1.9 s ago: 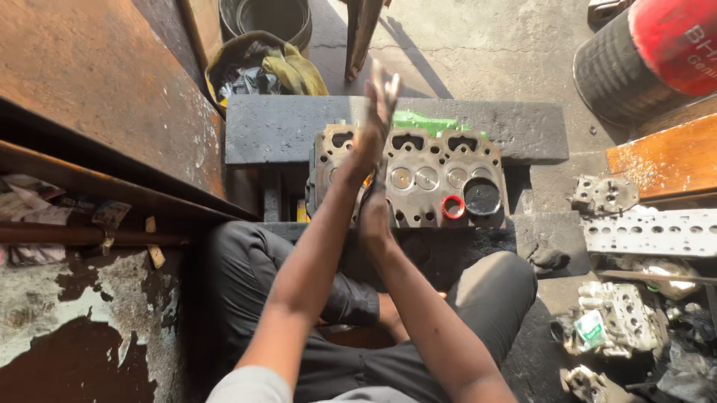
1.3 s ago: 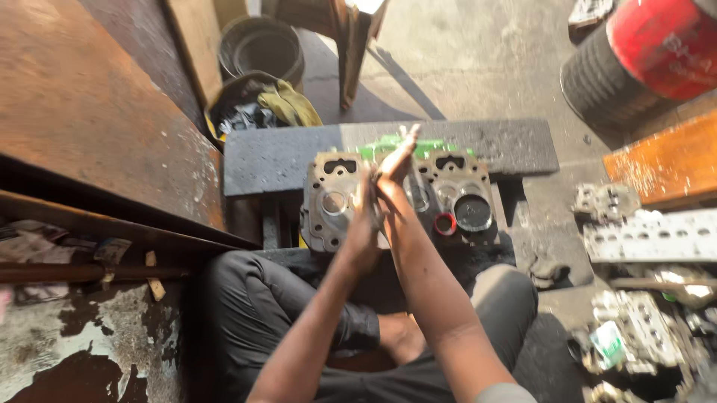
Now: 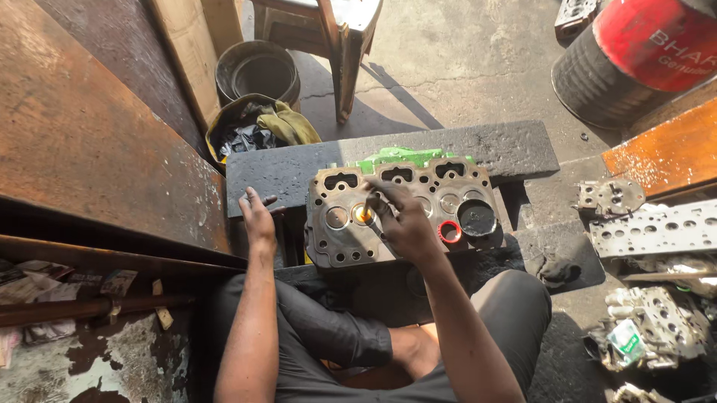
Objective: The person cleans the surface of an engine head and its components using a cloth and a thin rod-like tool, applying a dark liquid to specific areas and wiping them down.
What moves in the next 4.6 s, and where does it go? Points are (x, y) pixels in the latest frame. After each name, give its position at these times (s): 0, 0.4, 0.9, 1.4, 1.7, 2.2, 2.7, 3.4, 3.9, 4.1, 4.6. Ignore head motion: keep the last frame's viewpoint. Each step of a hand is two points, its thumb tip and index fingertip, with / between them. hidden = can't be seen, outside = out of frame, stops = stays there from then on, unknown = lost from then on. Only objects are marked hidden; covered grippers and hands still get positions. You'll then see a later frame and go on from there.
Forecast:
left hand: (246, 188)/(255, 188) (247, 184)/(258, 186) (249, 189)/(259, 190) (259, 183)/(261, 185) (340, 181)/(336, 166) (368, 192)/(360, 189) (381, 193)/(359, 184) (372, 190)/(370, 175) (370, 194)/(367, 191) (373, 195)/(371, 190) (368, 193)/(375, 181)
right hand: (370, 205)/(368, 182) (373, 194)/(364, 191) (376, 197)/(376, 181) (357, 204)/(371, 199) (395, 226)/(403, 209) (422, 314)/(418, 286) (420, 316)/(416, 289) (416, 310)/(419, 285) (378, 256)/(379, 247) (379, 256)/(373, 259) (368, 252)/(374, 210)

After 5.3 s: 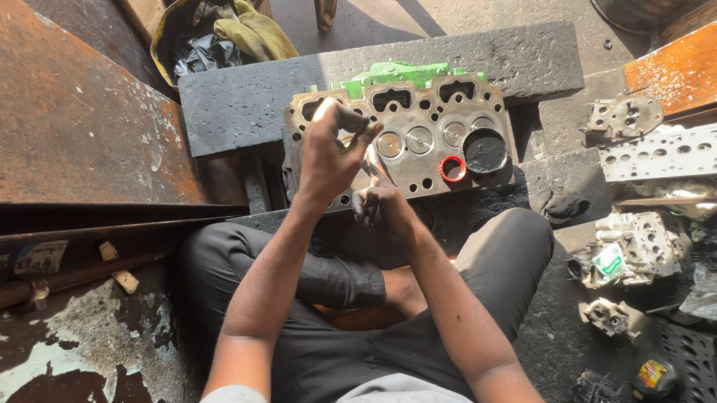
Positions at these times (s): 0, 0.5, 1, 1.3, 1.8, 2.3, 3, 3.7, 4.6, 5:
valve lapping stick with orange suction cup: (361, 132) (364, 139) (371, 145) stops
small round tin of grey paste: hidden hidden (414, 226) (404, 243) (419, 145) (440, 145) stops
left hand: (373, 130)/(362, 125) (372, 137)/(367, 129) (392, 146)/(357, 118) (364, 134)/(331, 107) (334, 120)/(310, 105) (291, 126)/(270, 106) (277, 182)/(257, 170) (285, 228)/(256, 222) (347, 297)/(305, 278) (429, 321)/(399, 296)
right hand: (372, 201)/(366, 150) (414, 207)/(417, 151) (402, 240)/(439, 219) (389, 256)/(429, 215) (398, 175)/(437, 114) (343, 263)/(345, 238) (334, 263)/(337, 250) (402, 284)/(389, 257) (676, 323)/(640, 303) (546, 373)/(519, 373)

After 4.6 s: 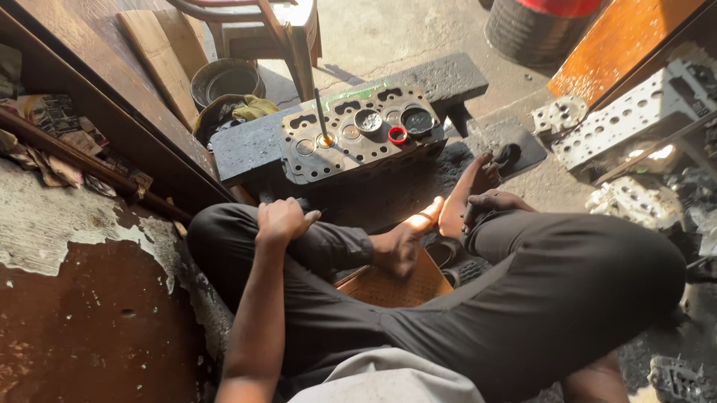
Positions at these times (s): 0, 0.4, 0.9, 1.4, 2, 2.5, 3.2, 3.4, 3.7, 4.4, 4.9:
left hand: (320, 214)/(293, 214) (371, 204)/(355, 205) (380, 233)/(377, 235) (350, 218)/(346, 232) (350, 229)/(350, 235) (356, 236)/(352, 238) (356, 234)/(355, 235) (353, 233)/(352, 235) (351, 231)/(351, 233) (293, 154)/(284, 165) (369, 238)/(343, 243)
right hand: (521, 158)/(509, 164) (442, 201)/(433, 214) (383, 222)/(381, 230) (395, 125)/(390, 129) (322, 101)/(315, 80) (320, 104)/(307, 100) (320, 102)/(307, 100) (310, 111)/(307, 104) (311, 95)/(308, 100) (304, 80)/(318, 106) (317, 79)/(324, 101)

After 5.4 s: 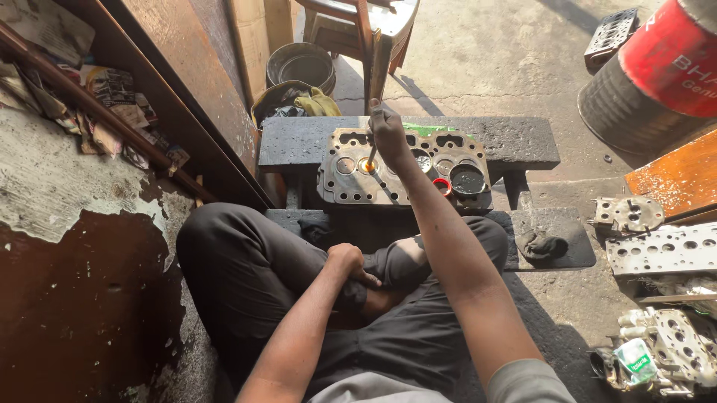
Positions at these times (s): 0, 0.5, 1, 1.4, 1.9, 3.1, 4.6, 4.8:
valve lapping stick with orange suction cup: (372, 152) (375, 149) (369, 144) (376, 141) (384, 133) (366, 139) (377, 147) (370, 143)
left hand: (379, 285)/(353, 267) (375, 284)/(346, 267) (371, 267)/(343, 259) (365, 122)/(356, 121) (383, 120)/(378, 98) (355, 82)/(359, 78) (314, 145)/(310, 147) (312, 144)/(308, 146)
right hand: (375, 100)/(376, 126) (374, 142)/(373, 128) (375, 141)/(379, 114) (382, 123)/(391, 102) (382, 98)/(411, 80) (374, 131)/(373, 125) (378, 122)/(374, 121) (369, 124)/(376, 118)

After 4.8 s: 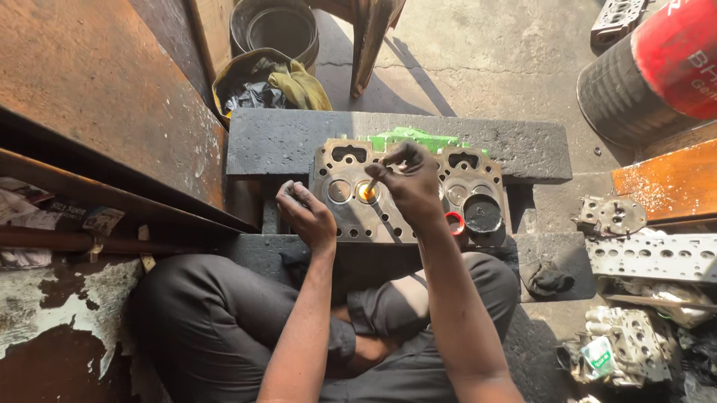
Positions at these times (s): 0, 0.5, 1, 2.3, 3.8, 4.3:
left hand: (300, 186)/(294, 183) (299, 183)/(292, 179) (400, 220)/(394, 201) (424, 231)/(439, 183) (340, 226)/(345, 191) (347, 219)/(351, 188)
right hand: (377, 172)/(387, 163) (377, 176)/(377, 164) (582, 171)/(563, 165) (571, 167)/(573, 160) (387, 200)/(388, 165) (370, 188)/(385, 165)

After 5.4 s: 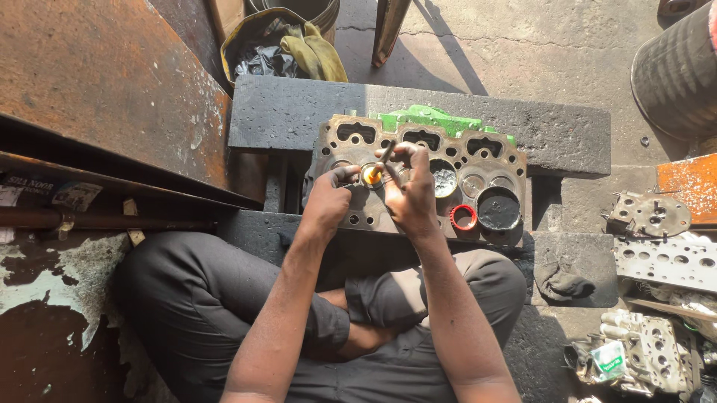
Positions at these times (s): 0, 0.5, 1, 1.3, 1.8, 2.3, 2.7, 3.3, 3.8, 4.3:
valve lapping stick with orange suction cup: (382, 162) (382, 166) (386, 168) (386, 167) (387, 164) (378, 168) (382, 167) (383, 176) (376, 181) (377, 179)
small dark wiping cloth: (287, 240) (287, 240) (287, 240) (287, 240) (287, 240) (287, 240) (293, 247) (302, 257) (313, 251) (321, 256)
left hand: (349, 196)/(362, 170) (349, 200)/(359, 170) (351, 202)/(360, 170) (350, 204)/(360, 171) (348, 204)/(364, 171) (347, 208)/(357, 174) (339, 210)/(350, 171) (330, 263)/(321, 263) (323, 253)/(320, 257) (329, 273)/(314, 265)
right hand: (380, 169)/(393, 154) (378, 174)/(396, 149) (387, 174)/(386, 160) (384, 172)/(381, 160) (383, 171)/(382, 157) (372, 173)/(384, 156) (373, 180)/(376, 160) (361, 177)/(387, 146) (387, 145)/(376, 168) (393, 156)/(381, 162)

